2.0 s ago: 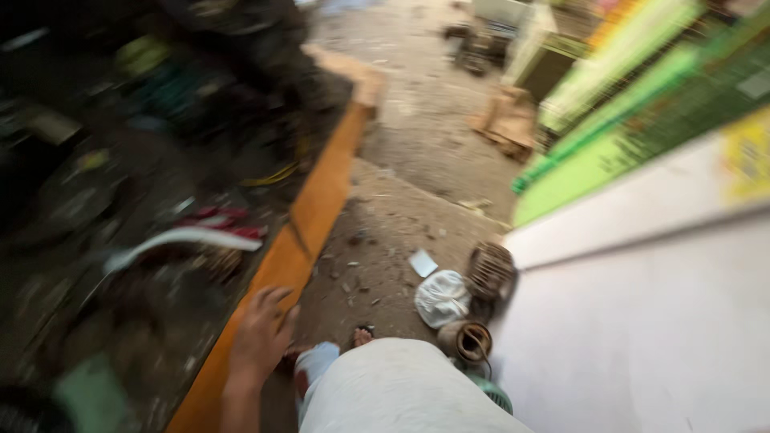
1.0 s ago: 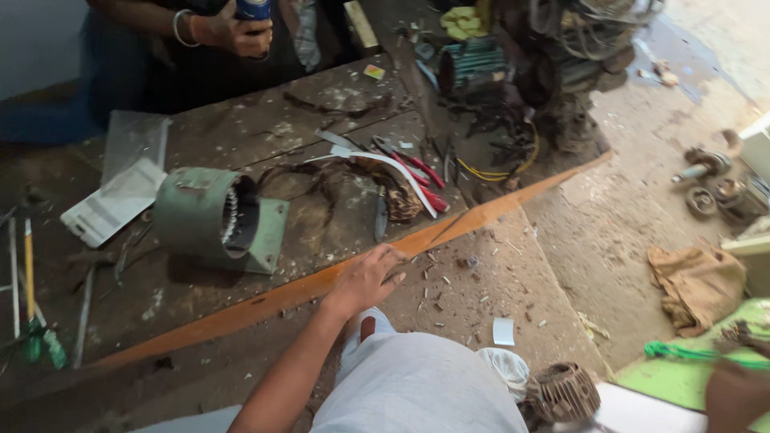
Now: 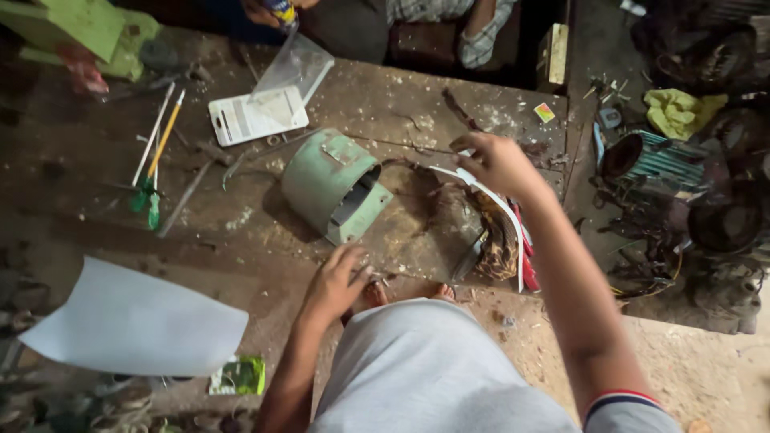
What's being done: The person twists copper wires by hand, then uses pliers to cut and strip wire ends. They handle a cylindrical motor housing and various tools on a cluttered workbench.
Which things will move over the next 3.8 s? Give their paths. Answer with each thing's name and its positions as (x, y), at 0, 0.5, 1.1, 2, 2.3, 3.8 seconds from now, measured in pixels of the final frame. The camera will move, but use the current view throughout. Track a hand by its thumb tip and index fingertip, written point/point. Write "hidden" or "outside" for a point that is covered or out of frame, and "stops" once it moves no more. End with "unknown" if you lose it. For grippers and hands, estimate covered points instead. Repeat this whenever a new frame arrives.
long white paper strip: (496, 201) (542, 185) stops
brown patterned rag: (496, 241) (488, 240) (481, 233) (496, 225) (509, 230) (503, 263)
curved copper wire bundle: (415, 171) (415, 171) (415, 171) (415, 171) (415, 171) (441, 201)
long copper wire bundle: hidden (460, 194) (460, 194) (460, 194) (460, 194) (491, 204)
red-handled pliers: (522, 235) (522, 235) (522, 235) (522, 235) (522, 235) (533, 212)
left hand: (369, 271)/(364, 250) (404, 261)/(398, 242) (420, 260)/(410, 241) (431, 228)/(409, 204) (438, 216)/(428, 196) (401, 246)/(389, 229)
right hand: (462, 159)/(458, 146) (495, 267)/(499, 259) (480, 266)/(486, 226) (501, 254)/(506, 227) (522, 257)/(523, 233) (517, 224)/(529, 212)

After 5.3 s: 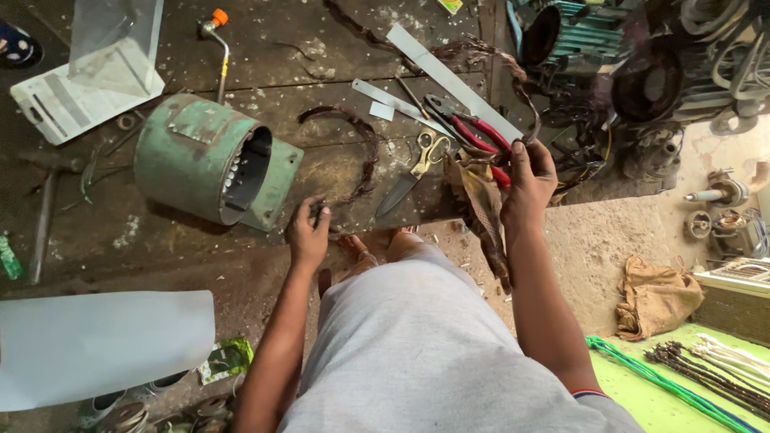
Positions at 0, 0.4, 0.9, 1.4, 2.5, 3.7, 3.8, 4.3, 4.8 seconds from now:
long white paper strip: (457, 87) (457, 87) (457, 87) (470, 100) (465, 145) stops
brown patterned rag: (481, 210) (473, 210) (474, 209) (472, 207) (467, 214) (462, 216) stops
long copper wire bundle: (511, 70) (495, 67) (490, 74) (489, 69) (480, 80) (478, 76) (478, 73) (477, 75) (481, 79)
right hand: (519, 144)/(522, 137) (509, 145)/(511, 139) (502, 145)/(505, 138) (500, 143)/(502, 137) (490, 149)/(492, 140) stops

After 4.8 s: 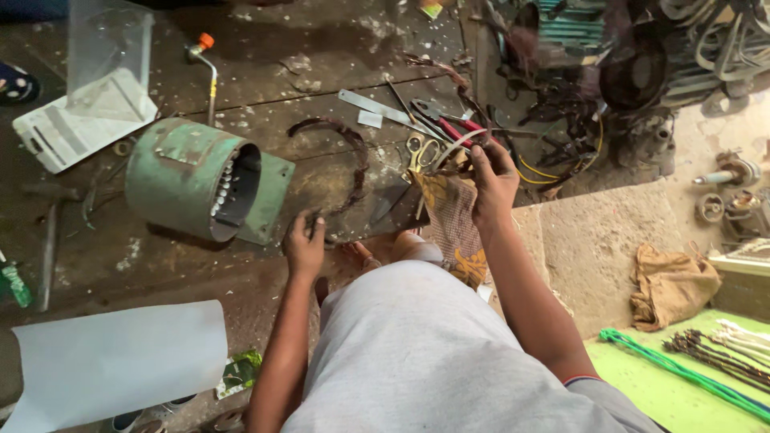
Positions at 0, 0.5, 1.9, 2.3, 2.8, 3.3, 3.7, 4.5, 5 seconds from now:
long white paper strip: (454, 147) (455, 146) (445, 128) stops
brown patterned rag: (452, 223) (453, 222) (432, 189) (450, 187) stops
curved copper wire bundle: (357, 144) (361, 147) (362, 137) (444, 114) (452, 68) (450, 61) stops
long copper wire bundle: (458, 82) (462, 87) (402, 54) stops
left hand: (323, 211)/(316, 200) (322, 214)/(320, 202) (365, 193)/(359, 186) (420, 162)/(418, 146) (418, 120)/(430, 101) (336, 236)/(327, 221) (320, 274)/(308, 263) (324, 254)/(312, 242) (299, 261)/(291, 248)
right hand: (477, 148)/(479, 138) (477, 149)/(478, 140) (451, 187)/(446, 166) (479, 187)/(493, 155) (469, 190)/(469, 167) (504, 173)/(490, 157) outside/(760, 247) (743, 315)/(734, 295) (428, 186)/(415, 169)

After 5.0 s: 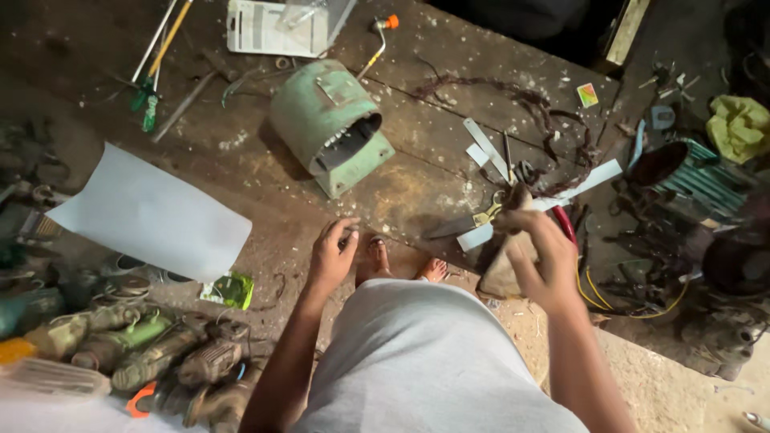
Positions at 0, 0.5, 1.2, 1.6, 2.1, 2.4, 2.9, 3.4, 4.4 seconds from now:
left hand: (354, 234)/(355, 220) (362, 215)/(355, 180) (354, 191)/(350, 185) (279, 109)/(292, 101) (292, 98)/(312, 93) (288, 99)/(307, 96) (274, 130)/(275, 127) (342, 167)/(320, 154) (377, 175)/(347, 134)
right hand: (510, 240)/(508, 220) (479, 237)/(487, 242) (480, 235)/(490, 243) (480, 236)/(487, 239) (479, 240)/(488, 241) stops

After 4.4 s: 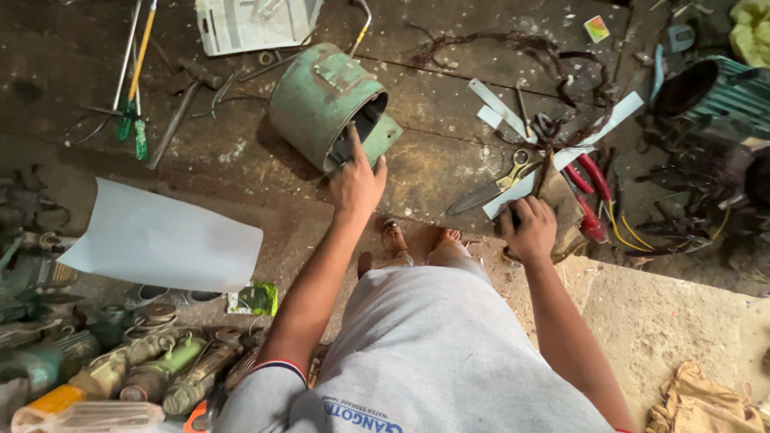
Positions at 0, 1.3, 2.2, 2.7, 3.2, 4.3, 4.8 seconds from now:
left hand: (383, 157)/(344, 120) (385, 166)/(346, 120) (414, 166)/(407, 166) (412, 165)/(405, 168) (422, 174)/(411, 170) (413, 179)/(406, 178) (412, 184)/(406, 186)
right hand: (501, 206)/(511, 205) (505, 211)/(514, 204) (503, 207)/(510, 200) (495, 206)/(504, 204) (493, 206)/(502, 203) (413, 141)/(444, 88) (425, 149)/(423, 115)

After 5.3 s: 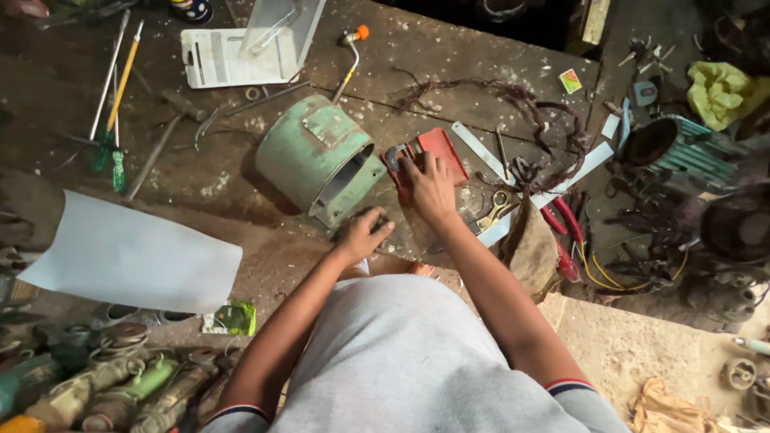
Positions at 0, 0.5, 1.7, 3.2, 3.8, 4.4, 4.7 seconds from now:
metal micrometer: (403, 159) (471, 203) (559, 265) (527, 263) (513, 246) (517, 249) (520, 250)
thin copper wire strand: hidden hidden (413, 79) (488, 222) (492, 242) (491, 256) (494, 257)
left hand: (400, 220)/(391, 207) (422, 210)/(418, 193) (434, 113)/(435, 111) (480, 229)/(481, 225) (487, 242)/(486, 242) stops
right hand: (399, 180)/(397, 151) (463, 202)/(468, 186) (583, 262)/(579, 250) (510, 256)/(506, 237) (566, 240)/(549, 204) (580, 239)/(562, 203) (575, 243)/(570, 202)

